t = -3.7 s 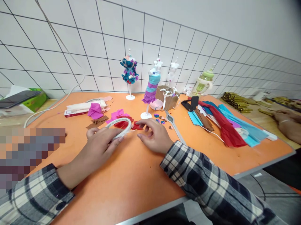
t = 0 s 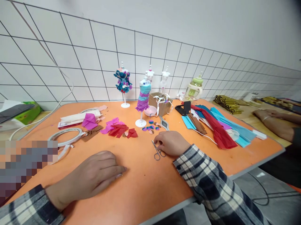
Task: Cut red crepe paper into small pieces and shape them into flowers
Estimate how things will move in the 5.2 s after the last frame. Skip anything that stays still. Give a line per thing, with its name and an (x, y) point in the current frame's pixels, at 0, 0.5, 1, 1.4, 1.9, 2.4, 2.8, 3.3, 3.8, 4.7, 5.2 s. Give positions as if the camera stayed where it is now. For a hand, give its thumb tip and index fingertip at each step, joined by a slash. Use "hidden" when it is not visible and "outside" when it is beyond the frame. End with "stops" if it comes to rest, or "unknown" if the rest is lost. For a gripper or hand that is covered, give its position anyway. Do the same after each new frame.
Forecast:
small metal scissors: (157, 151) (158, 149) (158, 150) (158, 151) (158, 147) (158, 147) (158, 148) (159, 150) (159, 150) (158, 151) (163, 148)
left hand: (116, 173)/(128, 172) (120, 174)/(130, 175) (119, 172)/(127, 173) (120, 173)/(129, 175) (121, 172)/(128, 173) (121, 173)/(128, 173) (121, 173)/(129, 174) (120, 172)/(128, 174) (120, 173)/(128, 175) (153, 173)/(154, 166) (146, 168)/(149, 164)
right hand: (159, 146)/(156, 146) (163, 155)/(160, 155) (163, 150)/(160, 150) (162, 152)/(158, 151) (162, 152)/(158, 152) (163, 151)/(159, 148) (164, 150)/(157, 148) (160, 151)/(156, 136) (163, 147)/(158, 146) (169, 149)/(162, 143) (165, 155)/(164, 156)

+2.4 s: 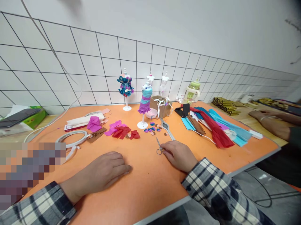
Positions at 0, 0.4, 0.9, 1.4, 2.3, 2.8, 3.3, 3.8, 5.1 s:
left hand: (126, 171)/(133, 171) (126, 171)/(134, 172) (125, 170)/(133, 172) (125, 171)/(132, 173) (156, 172)/(157, 166) (149, 167)/(152, 163) (112, 145)/(114, 142) (114, 134)/(114, 133) (127, 144)/(125, 139)
right hand: (165, 151)/(160, 148) (165, 150)/(159, 148) (162, 151)/(158, 137) (165, 148)/(160, 147) (170, 149)/(163, 143) (167, 154)/(165, 156) (141, 142)/(143, 140) (133, 135)/(132, 133) (130, 134)/(130, 135)

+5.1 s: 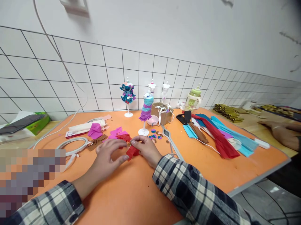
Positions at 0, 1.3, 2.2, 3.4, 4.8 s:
red crepe paper piece: (133, 151) (139, 141) stops
red crepe paper piece: hidden (118, 170) hidden hidden (114, 142)
left hand: (128, 153)/(126, 148) (108, 143)/(112, 139) (121, 156)/(126, 156) unknown
right hand: (131, 143)/(131, 143) (124, 168)/(122, 165) (135, 156)/(130, 154) (132, 166)/(129, 165) (133, 151)/(133, 153)

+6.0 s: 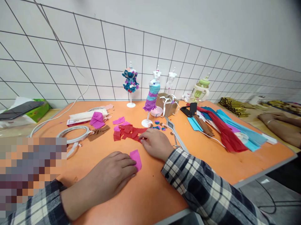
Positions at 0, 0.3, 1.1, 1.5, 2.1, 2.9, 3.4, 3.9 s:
magenta crepe paper piece: (136, 160) (136, 161) (136, 160) (131, 151) stops
left hand: (135, 172)/(141, 173) (135, 172)/(137, 173) (135, 170)/(139, 172) (129, 163)/(133, 166) (131, 160)/(131, 162) (131, 160)/(131, 162) stops
right hand: (142, 141)/(138, 139) (145, 140)/(145, 140) (137, 143)/(133, 142) (137, 161)/(133, 162) (137, 159)/(135, 160) (136, 158)/(136, 158) stops

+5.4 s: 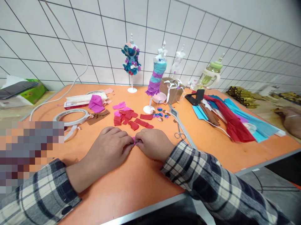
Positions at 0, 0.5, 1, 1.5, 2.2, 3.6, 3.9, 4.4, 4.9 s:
red crepe paper piece: (134, 125) (134, 125) (134, 125) (134, 125) (134, 127) (131, 135) stops
right hand: (137, 142)/(139, 144) (137, 142)/(139, 144) (137, 143)/(138, 143) (137, 142)/(138, 144) (142, 134)/(136, 134) (135, 143)/(134, 142) (132, 144)/(134, 141) (134, 143)/(135, 143) (135, 142)/(136, 143)

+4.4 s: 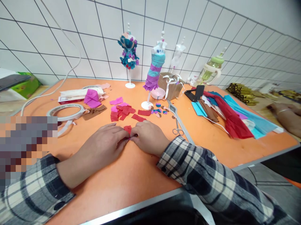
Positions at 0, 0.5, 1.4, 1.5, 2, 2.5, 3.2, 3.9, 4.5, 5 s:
red crepe paper piece: (127, 130) (127, 131) (129, 133) (129, 133) (130, 134) (129, 135) (131, 136) (131, 134) (129, 136) (128, 136)

